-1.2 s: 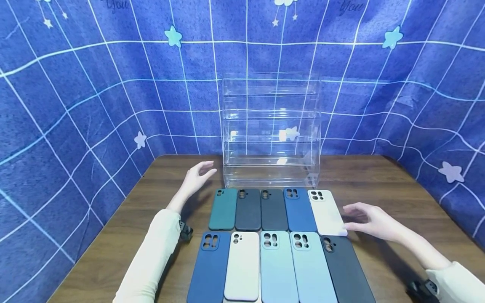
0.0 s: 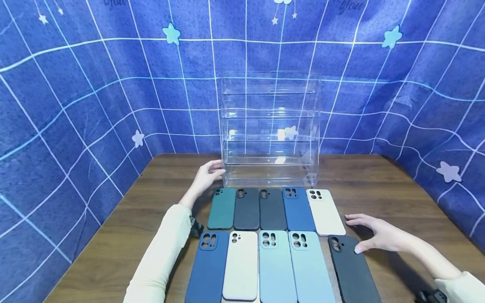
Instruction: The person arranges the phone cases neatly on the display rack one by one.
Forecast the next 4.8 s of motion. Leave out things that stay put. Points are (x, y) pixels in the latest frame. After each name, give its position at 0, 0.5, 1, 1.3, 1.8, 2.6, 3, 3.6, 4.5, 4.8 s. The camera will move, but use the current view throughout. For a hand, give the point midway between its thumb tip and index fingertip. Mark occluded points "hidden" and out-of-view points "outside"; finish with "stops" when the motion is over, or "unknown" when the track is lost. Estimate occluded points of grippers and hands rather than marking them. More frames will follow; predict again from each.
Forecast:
black phone case: (354, 269) (365, 270) (375, 269) (372, 258) (366, 249) (367, 251) (366, 246) (363, 229) (358, 195) (354, 180)
left hand: (219, 166) (219, 166) (218, 166) (218, 166) (219, 166) (219, 166) (219, 167) (219, 167) (219, 155) (219, 156)
right hand: (346, 235) (354, 237) (363, 240) (365, 234) (363, 226) (363, 233) (364, 227) (360, 205) (361, 172) (359, 157)

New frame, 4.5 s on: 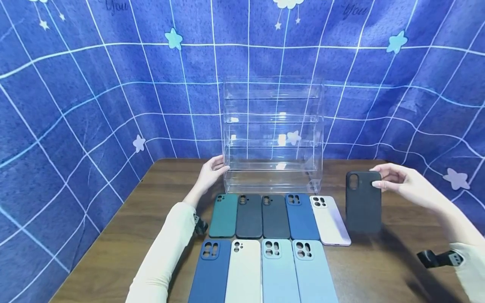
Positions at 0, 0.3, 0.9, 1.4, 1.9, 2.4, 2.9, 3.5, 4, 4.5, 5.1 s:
black phone case: (364, 203) (359, 187) (348, 145) (341, 113) (331, 96) (323, 81) (315, 71) (309, 60) (300, 61) (293, 69) (292, 71)
right hand: (367, 179) (364, 163) (359, 123) (354, 92) (344, 75) (334, 60) (328, 52) (321, 44) (312, 45) (302, 52) (295, 56)

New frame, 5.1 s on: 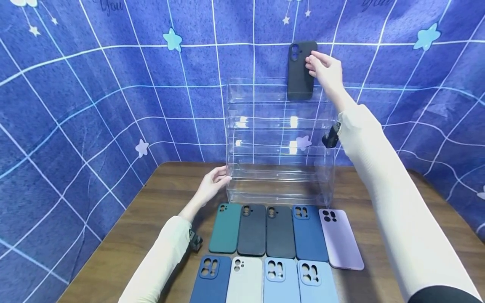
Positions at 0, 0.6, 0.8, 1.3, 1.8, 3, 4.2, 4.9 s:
right hand: (306, 54) (311, 61) (313, 64) (310, 77) (312, 95) (317, 178) (315, 250) (316, 269)

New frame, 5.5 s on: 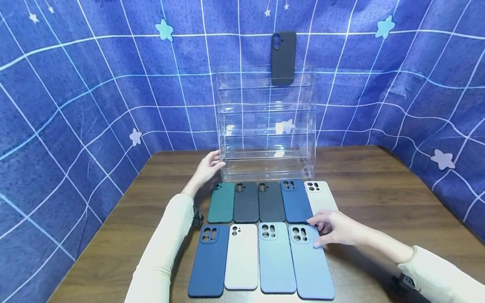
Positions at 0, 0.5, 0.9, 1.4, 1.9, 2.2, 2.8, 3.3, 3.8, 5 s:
light blue phone case: (311, 261) (312, 264) (313, 263) (313, 253) (312, 242) (311, 239) (312, 228) (309, 209) (302, 189) (288, 108)
right hand: (306, 233) (306, 239) (309, 239) (306, 223) (308, 212) (308, 208) (310, 197) (310, 180) (306, 160) (295, 82)

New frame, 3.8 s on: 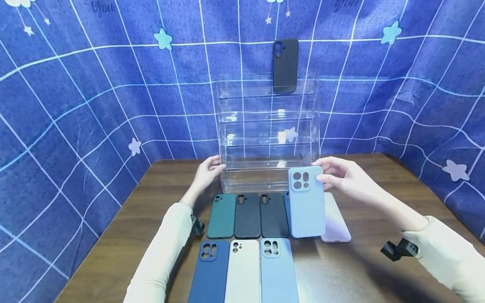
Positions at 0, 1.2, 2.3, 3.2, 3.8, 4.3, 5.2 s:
light blue phone case: (307, 202) (290, 117) (269, 69) (256, 58) (251, 67) stops
right hand: (310, 171) (298, 90) (278, 46) (265, 38) (258, 49) (252, 49) (253, 58)

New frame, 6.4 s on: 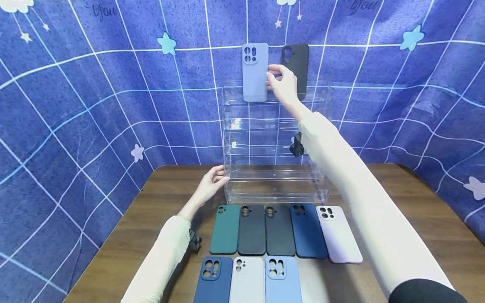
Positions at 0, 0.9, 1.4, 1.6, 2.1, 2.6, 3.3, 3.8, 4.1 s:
right hand: (263, 70) (284, 93) (293, 113) (296, 120) (302, 143) (298, 185) (283, 233) (282, 258) (283, 261)

